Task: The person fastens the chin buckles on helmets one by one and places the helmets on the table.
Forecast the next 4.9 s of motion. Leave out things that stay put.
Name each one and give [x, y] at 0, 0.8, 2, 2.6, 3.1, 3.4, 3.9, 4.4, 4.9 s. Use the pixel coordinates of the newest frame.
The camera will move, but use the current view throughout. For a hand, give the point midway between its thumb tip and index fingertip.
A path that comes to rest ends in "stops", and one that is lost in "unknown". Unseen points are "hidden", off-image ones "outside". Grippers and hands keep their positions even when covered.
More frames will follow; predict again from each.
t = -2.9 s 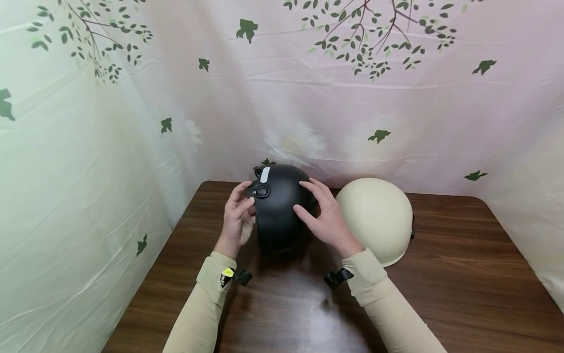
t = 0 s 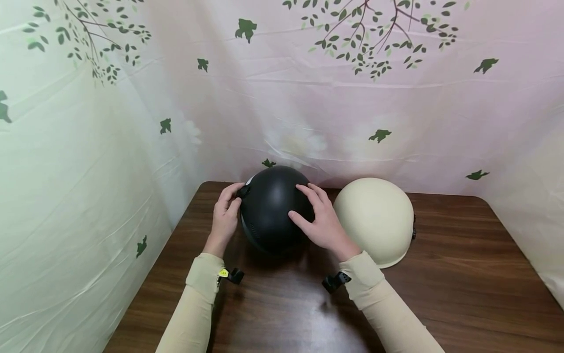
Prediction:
left hand: [243, 192] [258, 199] [287, 210] [288, 207] [288, 206] [288, 206] [295, 204] [335, 225] [343, 226]
right hand: [297, 201] [300, 207] [304, 214] [361, 195] [374, 199] stops

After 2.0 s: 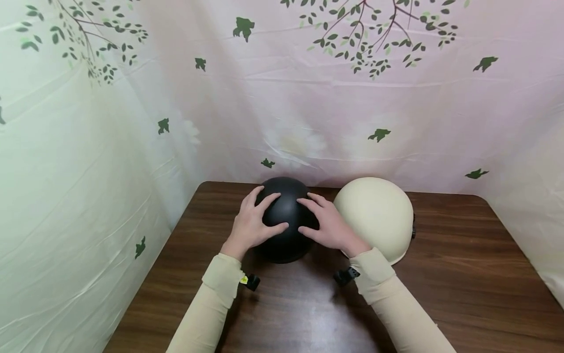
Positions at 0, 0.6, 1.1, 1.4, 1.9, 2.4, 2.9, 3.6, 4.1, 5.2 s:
left hand: [286, 210] [288, 207] [287, 206] [287, 206] [294, 204] [335, 225] [343, 226] [344, 225] [341, 223] [334, 211]
right hand: [303, 214] [361, 195] [373, 198] [373, 198] [373, 200] [373, 200] [374, 202] [375, 205] [378, 205] [397, 196]

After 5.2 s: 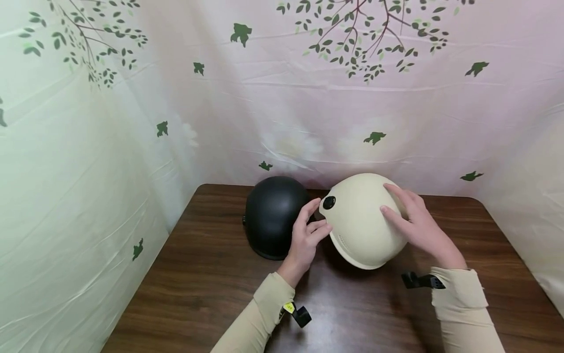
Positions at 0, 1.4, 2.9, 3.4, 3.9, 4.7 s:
cream helmet: [365, 221] [365, 214] [365, 210] [366, 209] [367, 210] [372, 209]
left hand: [330, 212] [335, 210] [334, 210] [329, 211] [342, 216] [357, 211]
right hand: [392, 197] [401, 194] [394, 200] [398, 200] [399, 200] [406, 202]

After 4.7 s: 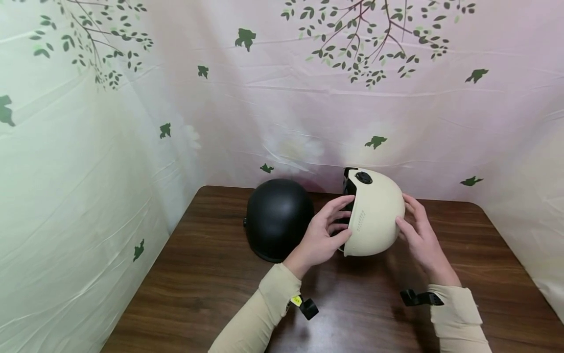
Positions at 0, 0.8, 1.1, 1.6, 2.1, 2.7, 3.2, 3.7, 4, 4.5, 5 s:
cream helmet: [373, 212] [374, 212] [370, 213] [370, 216] [378, 217] [375, 216] [373, 225] [370, 223] [367, 220] stops
left hand: [358, 214] [368, 212] [370, 210] [346, 204] [323, 207] [319, 212] [320, 215] [326, 220] stops
right hand: [407, 206] [411, 207] [407, 210] [418, 209] [435, 209] [432, 216] [423, 221] [422, 224] [420, 220] [421, 200] [384, 180]

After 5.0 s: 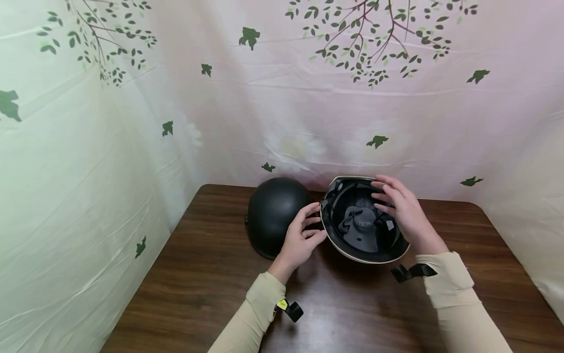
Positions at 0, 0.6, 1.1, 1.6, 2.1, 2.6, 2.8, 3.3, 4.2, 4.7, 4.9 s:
right hand: [386, 179] [364, 188] [361, 198] [359, 202] [355, 204] [353, 204] [355, 204] [364, 207] [379, 203] stops

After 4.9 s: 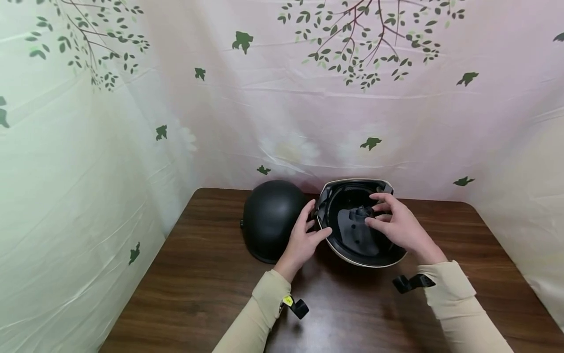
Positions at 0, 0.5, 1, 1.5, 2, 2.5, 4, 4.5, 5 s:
left hand: [327, 213] [330, 208] [333, 208] [330, 205] [324, 196] [316, 188] [331, 192] [332, 196] [334, 202]

